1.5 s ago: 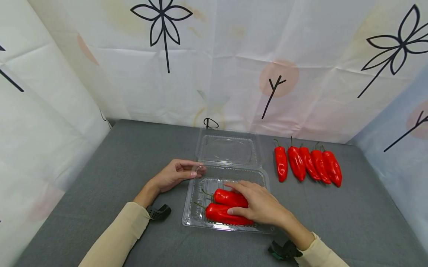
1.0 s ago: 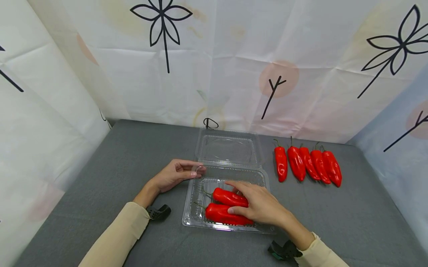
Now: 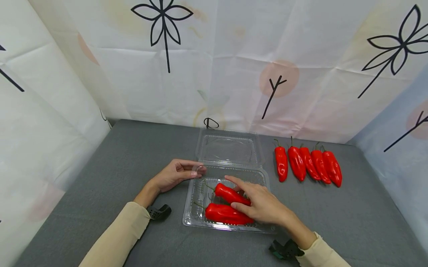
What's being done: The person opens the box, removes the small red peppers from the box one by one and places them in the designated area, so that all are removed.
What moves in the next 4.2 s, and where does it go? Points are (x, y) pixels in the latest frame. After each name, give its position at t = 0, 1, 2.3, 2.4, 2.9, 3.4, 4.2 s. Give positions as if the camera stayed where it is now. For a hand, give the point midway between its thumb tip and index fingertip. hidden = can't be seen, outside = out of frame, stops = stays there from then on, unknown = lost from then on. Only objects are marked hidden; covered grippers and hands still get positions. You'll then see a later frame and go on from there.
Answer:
small red pepper: (231, 196) (237, 185) (287, 164) (292, 162) (311, 161) (327, 161) (347, 159)
right hand: (227, 192) (234, 185) (286, 161) (292, 159) (310, 157) (328, 156) (346, 153)

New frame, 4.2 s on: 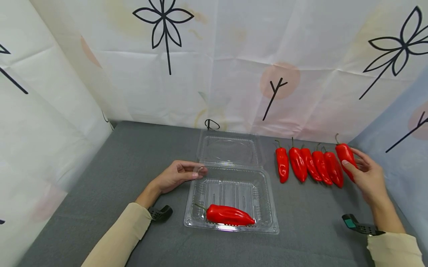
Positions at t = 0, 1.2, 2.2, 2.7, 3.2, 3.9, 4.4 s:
small red pepper: (348, 160) (346, 169) (345, 168) (347, 172) stops
right hand: (347, 154) (349, 165) (350, 165) (353, 163) (348, 159) (315, 156) (287, 160)

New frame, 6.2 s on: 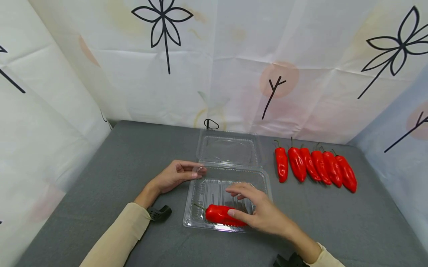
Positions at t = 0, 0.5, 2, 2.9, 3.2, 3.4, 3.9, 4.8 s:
small red pepper: (228, 216) (229, 216) (231, 218) (251, 194) (265, 185) (274, 181) (292, 174) (327, 168)
right hand: (226, 203) (221, 215) (226, 218) (250, 195) (265, 187) (275, 182) (293, 172) (327, 164)

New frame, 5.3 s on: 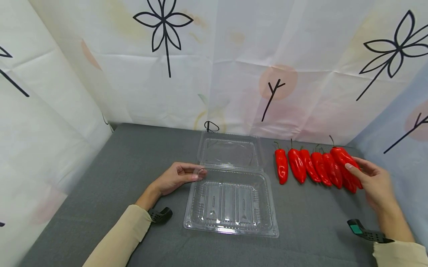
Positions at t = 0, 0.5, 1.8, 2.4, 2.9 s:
small red pepper: (347, 165) (363, 166) (357, 173) (357, 175) hidden
right hand: (348, 163) (364, 162) (361, 170) (359, 171) unknown

